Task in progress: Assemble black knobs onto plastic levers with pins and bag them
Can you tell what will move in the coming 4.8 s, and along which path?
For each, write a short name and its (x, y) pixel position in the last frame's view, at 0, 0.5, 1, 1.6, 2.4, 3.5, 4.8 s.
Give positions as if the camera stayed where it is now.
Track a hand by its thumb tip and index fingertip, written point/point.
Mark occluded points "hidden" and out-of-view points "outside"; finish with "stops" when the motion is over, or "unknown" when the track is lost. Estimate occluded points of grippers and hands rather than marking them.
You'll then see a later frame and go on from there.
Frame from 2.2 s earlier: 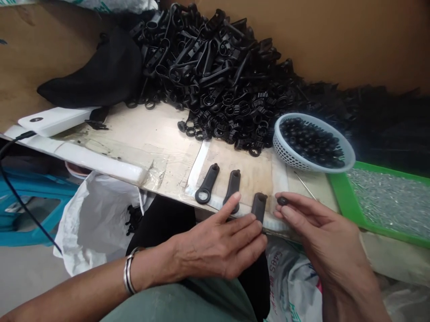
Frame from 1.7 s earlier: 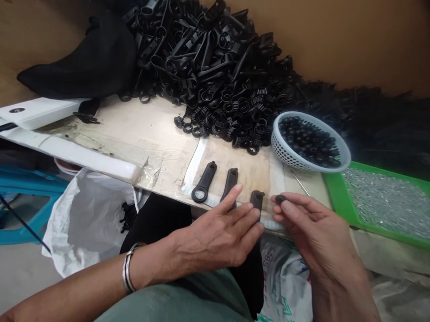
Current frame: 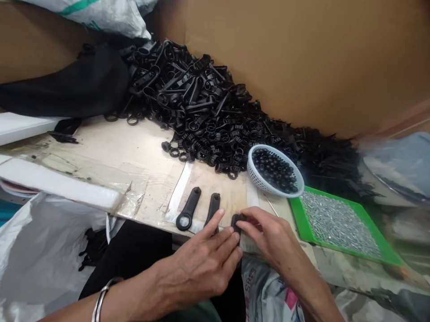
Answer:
black ball knob: hidden hidden hidden (268, 200) (221, 210) stops
black ball knob: hidden hidden hidden hidden hidden (293, 180) (219, 211)
left hand: (233, 257)/(240, 248) (215, 241)/(224, 231) (208, 259)/(219, 248) (213, 254)/(217, 241) (213, 255)/(216, 240) (208, 254)/(211, 235) (187, 244)/(197, 231)
right hand: (241, 221)/(239, 221) (283, 165)/(286, 161) (278, 162)/(282, 162) (264, 207)/(264, 197) (221, 212)/(222, 210) (298, 179)/(292, 177) (225, 213)/(225, 205)

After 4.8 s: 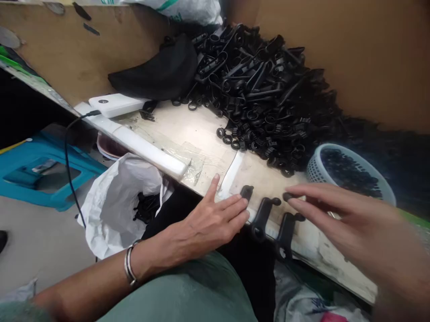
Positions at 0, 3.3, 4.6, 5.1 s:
black ball knob: (287, 197) (255, 185) stops
left hand: (240, 220)/(249, 213) (301, 244)/(323, 241) (284, 224)/(279, 215) (281, 224)/(283, 217)
right hand: (297, 200)/(290, 194) outside (397, 250)/(391, 256) (423, 252)/outside

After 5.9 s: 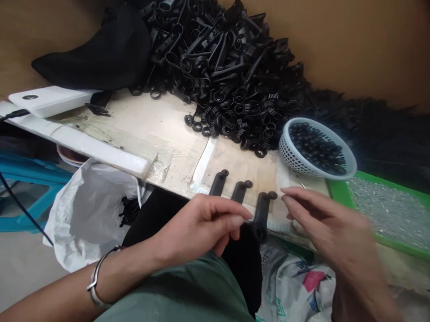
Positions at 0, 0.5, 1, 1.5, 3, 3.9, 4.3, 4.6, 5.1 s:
small metal pin: (281, 194) (270, 193) (271, 194) hidden hidden hidden hidden hidden hidden
small metal pin: hidden hidden hidden hidden (259, 190) (243, 186) (240, 184) (242, 184) (246, 184)
left hand: (245, 218)/(254, 222) (255, 222)/(251, 233) (256, 224)/(250, 237) (258, 209)/(268, 217) (221, 184)/(234, 193) (226, 207)/(229, 199) (229, 222)/(238, 219) (229, 223)/(239, 222) (225, 194)/(234, 204)
right hand: (289, 199)/(284, 195) (277, 198)/(269, 191) (275, 200)/(269, 190) (282, 192)/(283, 188) (264, 191)/(264, 190) (248, 189)/(246, 181) (243, 186)/(242, 189) (242, 186)/(246, 190) (264, 188)/(256, 174)

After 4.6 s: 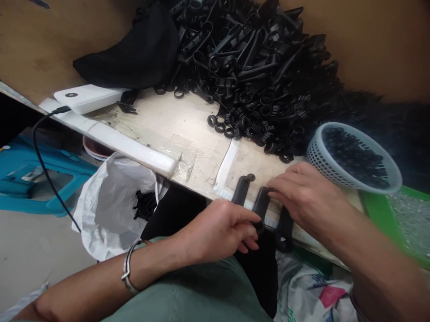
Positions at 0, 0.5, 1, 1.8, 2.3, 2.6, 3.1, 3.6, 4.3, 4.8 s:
left hand: (256, 229)/(264, 228) (260, 200)/(265, 211) (229, 171)/(252, 186) (211, 169)/(246, 181) (238, 220)/(243, 215) (239, 221)/(240, 218) (238, 224)/(239, 217) (237, 222)/(241, 220) (238, 222)/(240, 218) (238, 220)/(242, 214)
right hand: (269, 191)/(271, 196) (298, 196)/(289, 180) (258, 220)/(244, 213) (255, 213)/(246, 211) (257, 172)/(256, 174) (257, 173)/(255, 174) (257, 175)/(256, 175) (251, 179)/(246, 178) (251, 178)/(248, 170) (258, 173)/(252, 175)

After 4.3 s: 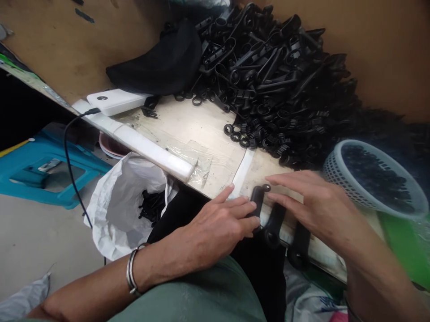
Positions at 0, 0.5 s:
right hand: (269, 190)/(265, 181) (277, 185)/(270, 187)

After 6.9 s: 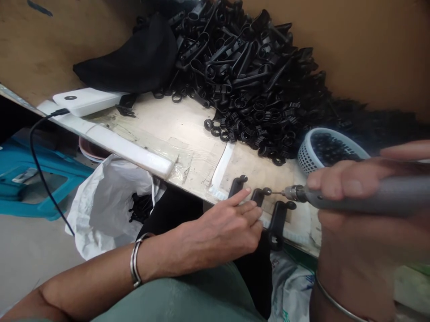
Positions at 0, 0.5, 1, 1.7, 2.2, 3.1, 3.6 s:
gray electric screwdriver: hidden hidden (337, 182) (329, 174) (379, 190) (295, 158) (291, 159)
left hand: (253, 226)/(252, 228) (254, 227)/(251, 228) (251, 226)/(251, 230) (250, 225)/(248, 230) (257, 238)/(257, 229) (228, 217)/(232, 216) (229, 214)/(235, 213)

